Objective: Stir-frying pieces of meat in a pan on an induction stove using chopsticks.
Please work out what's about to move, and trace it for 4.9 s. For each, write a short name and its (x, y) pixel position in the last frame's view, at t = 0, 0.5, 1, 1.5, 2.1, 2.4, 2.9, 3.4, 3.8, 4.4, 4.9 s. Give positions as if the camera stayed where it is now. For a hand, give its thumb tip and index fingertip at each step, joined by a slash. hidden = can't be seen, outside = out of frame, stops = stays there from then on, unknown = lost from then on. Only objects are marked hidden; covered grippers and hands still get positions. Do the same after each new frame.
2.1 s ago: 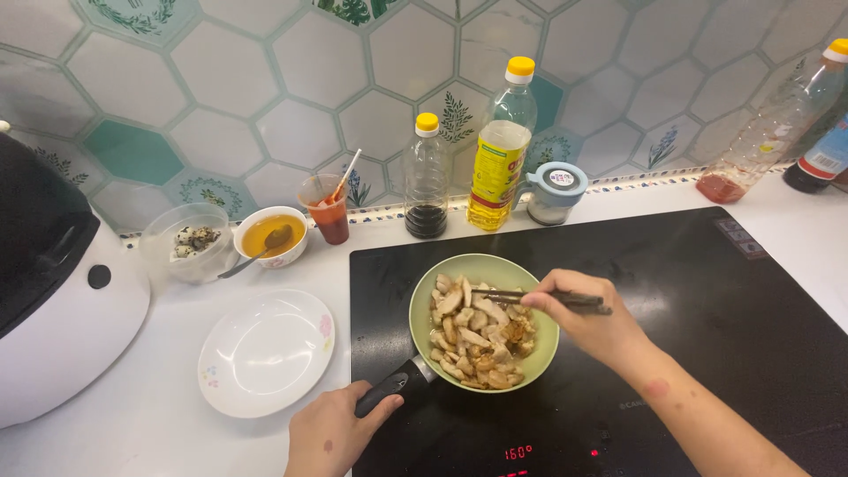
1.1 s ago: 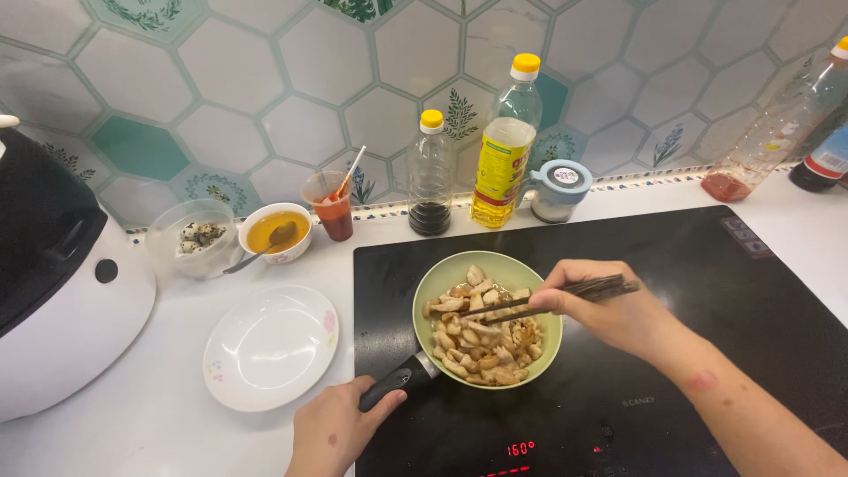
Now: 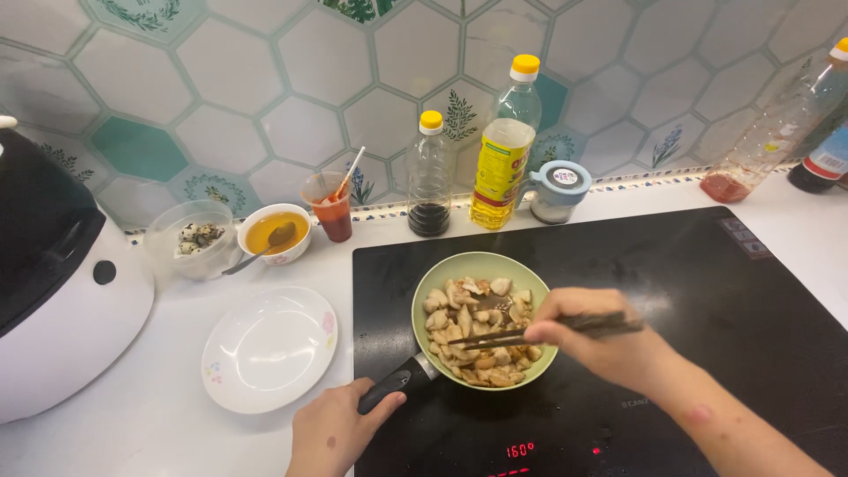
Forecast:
pair of dark chopsticks: (546, 333) (565, 280) (516, 329) (544, 299) (515, 319) (545, 303) (529, 290) (563, 305) (539, 310) (541, 310) (547, 310)
right hand: (533, 332)/(538, 331) (553, 287)/(554, 283) (505, 324)/(510, 329) (532, 299)/(535, 299) (494, 342)/(498, 332) (529, 306)/(536, 304) (517, 289)/(519, 286) (552, 299)/(565, 306) (531, 307)/(532, 307) (529, 327)/(535, 317) (537, 311)/(543, 309)

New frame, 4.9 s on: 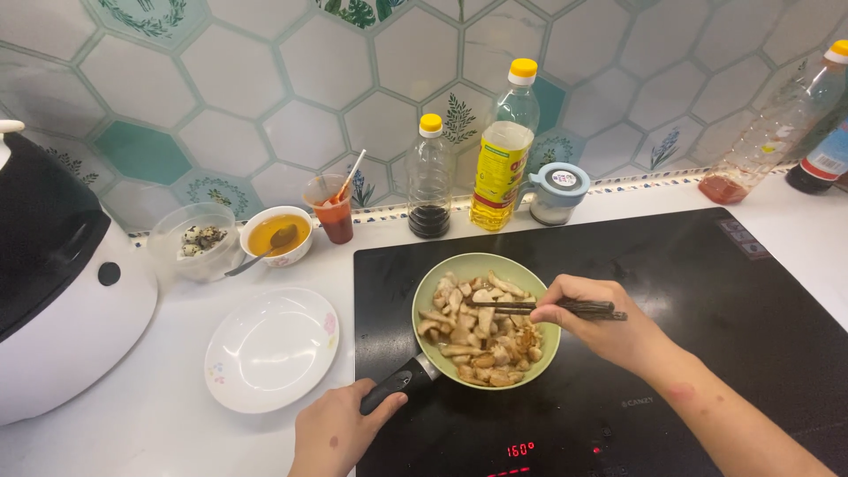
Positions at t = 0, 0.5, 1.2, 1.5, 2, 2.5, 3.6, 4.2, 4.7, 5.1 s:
pair of dark chopsticks: (549, 309) (542, 318) (562, 292) (540, 338) (559, 301) (579, 294) (544, 282) (548, 274) (560, 260) (529, 275)
left hand: (403, 399)/(372, 411) (404, 400)/(375, 411) (402, 399)/(373, 411) (404, 399)/(375, 410) (403, 397)/(382, 381) (457, 429)/(451, 413) (400, 392)/(365, 406) (403, 404)/(371, 398) (403, 403)/(369, 403) (403, 404)/(372, 396)
right hand: (539, 309)/(545, 308) (527, 339)/(535, 330) (555, 291)/(560, 296) (529, 353)/(532, 343) (545, 298)/(551, 300) (568, 287)/(573, 297) (529, 291)/(534, 287) (529, 263)/(534, 273) (545, 259)/(545, 260) (515, 264)/(518, 274)

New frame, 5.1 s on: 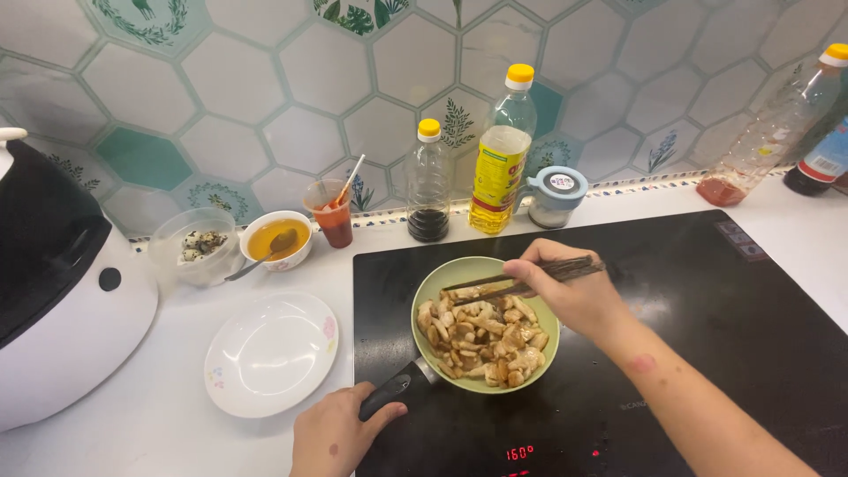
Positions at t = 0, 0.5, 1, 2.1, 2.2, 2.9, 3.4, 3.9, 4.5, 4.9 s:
pair of dark chopsticks: (525, 280) (583, 279) (574, 302) (517, 318) (541, 297) (518, 370) (553, 313) (537, 313) (556, 283) (544, 319)
left hand: (402, 410)/(371, 403) (403, 410)/(368, 412) (403, 410)/(373, 411) (402, 414)/(376, 403) (401, 414)/(374, 403) (404, 412)/(374, 408) (400, 419)/(374, 404) (399, 425)/(368, 422) (403, 426)/(374, 422) (404, 424)/(375, 420)
right hand: (511, 269)/(514, 280) (560, 256)/(574, 274) (555, 269)/(567, 299) (509, 322)/(514, 319) (531, 297)/(531, 299) (499, 383)/(510, 373) (539, 316)/(540, 312) (525, 313)/(525, 312) (542, 279)/(541, 280) (535, 304)/(531, 311)

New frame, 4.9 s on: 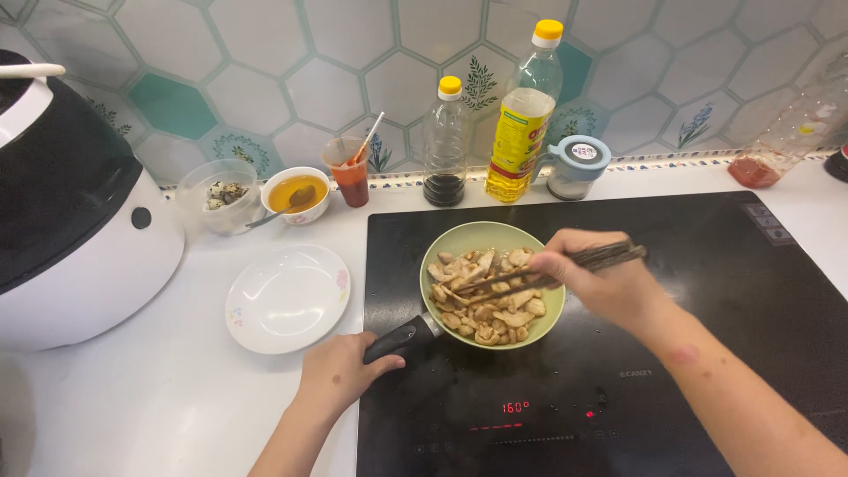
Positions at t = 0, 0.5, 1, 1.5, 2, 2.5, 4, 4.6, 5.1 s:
pair of dark chopsticks: (547, 272) (562, 249) (581, 254) (563, 270) (565, 237) (587, 261) (605, 239) (534, 296) (575, 280)
left hand: (403, 366)/(377, 361) (451, 383)/(436, 369) (515, 445)/(481, 426) (390, 366)/(355, 343) (390, 361)/(360, 339) (385, 345)/(363, 342) (388, 356)/(360, 343) (390, 356)/(364, 355) (388, 357)/(362, 354)
right hand: (539, 256)/(536, 264) (554, 239)/(552, 243) (577, 237)/(573, 249) (554, 256)/(550, 263) (555, 239)/(555, 239) (578, 246)/(577, 252) (586, 208)/(587, 231) (524, 281)/(529, 287) (564, 251)/(570, 275)

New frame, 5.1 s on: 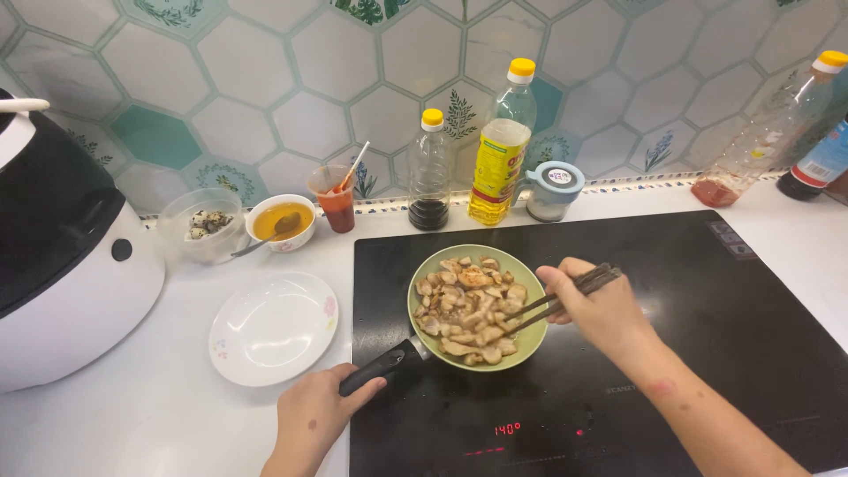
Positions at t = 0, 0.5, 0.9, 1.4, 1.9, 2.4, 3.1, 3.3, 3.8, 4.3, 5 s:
pair of dark chopsticks: (559, 301) (534, 314) (573, 265) (625, 300) (634, 286) (513, 312) (515, 315) (524, 311) (524, 310) (535, 242) (525, 276)
left hand: (380, 385)/(354, 382) (382, 385)/(358, 378) (383, 387)/(358, 388) (382, 389)/(354, 383) (383, 389)/(357, 386) (481, 335)/(475, 290) (446, 299)/(443, 299) (446, 303)/(444, 299) (440, 296)/(439, 293) (396, 354)/(377, 335) (382, 374)/(356, 382)
right hand: (548, 274)/(555, 296) (518, 314)/(521, 317) (569, 224)/(572, 254) (643, 258)/(639, 286) (656, 247)/(648, 275) (495, 327)/(513, 313) (532, 299)/(535, 303) (543, 286)/(546, 292) (534, 291)/(535, 290) (526, 237)/(529, 238) (513, 274)/(521, 277)

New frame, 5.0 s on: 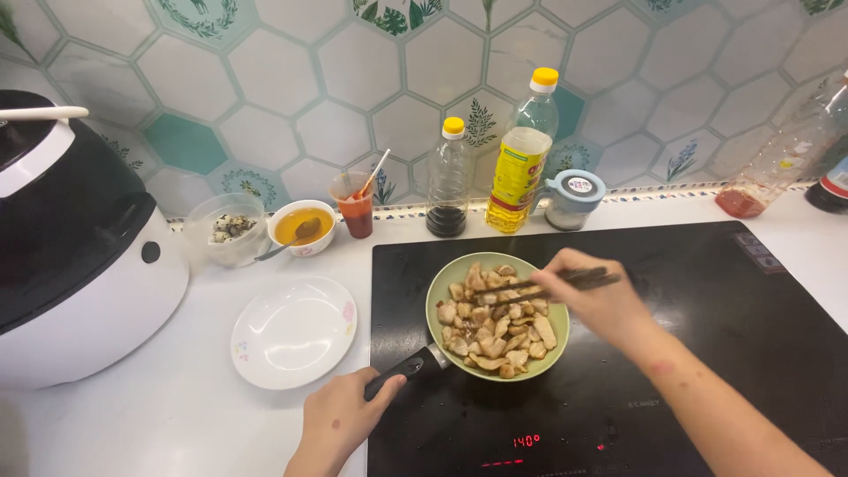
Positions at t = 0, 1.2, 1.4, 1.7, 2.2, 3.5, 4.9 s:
pair of dark chopsticks: (546, 286) (567, 300) (597, 289) (578, 291) (573, 300) (586, 310) (597, 350)
right hand: (534, 284)/(542, 288) (547, 284)/(561, 299) (574, 254)/(591, 280) (562, 268)/(560, 286) (564, 287)/(559, 296) (582, 294)/(573, 305) (589, 358)/(593, 357)

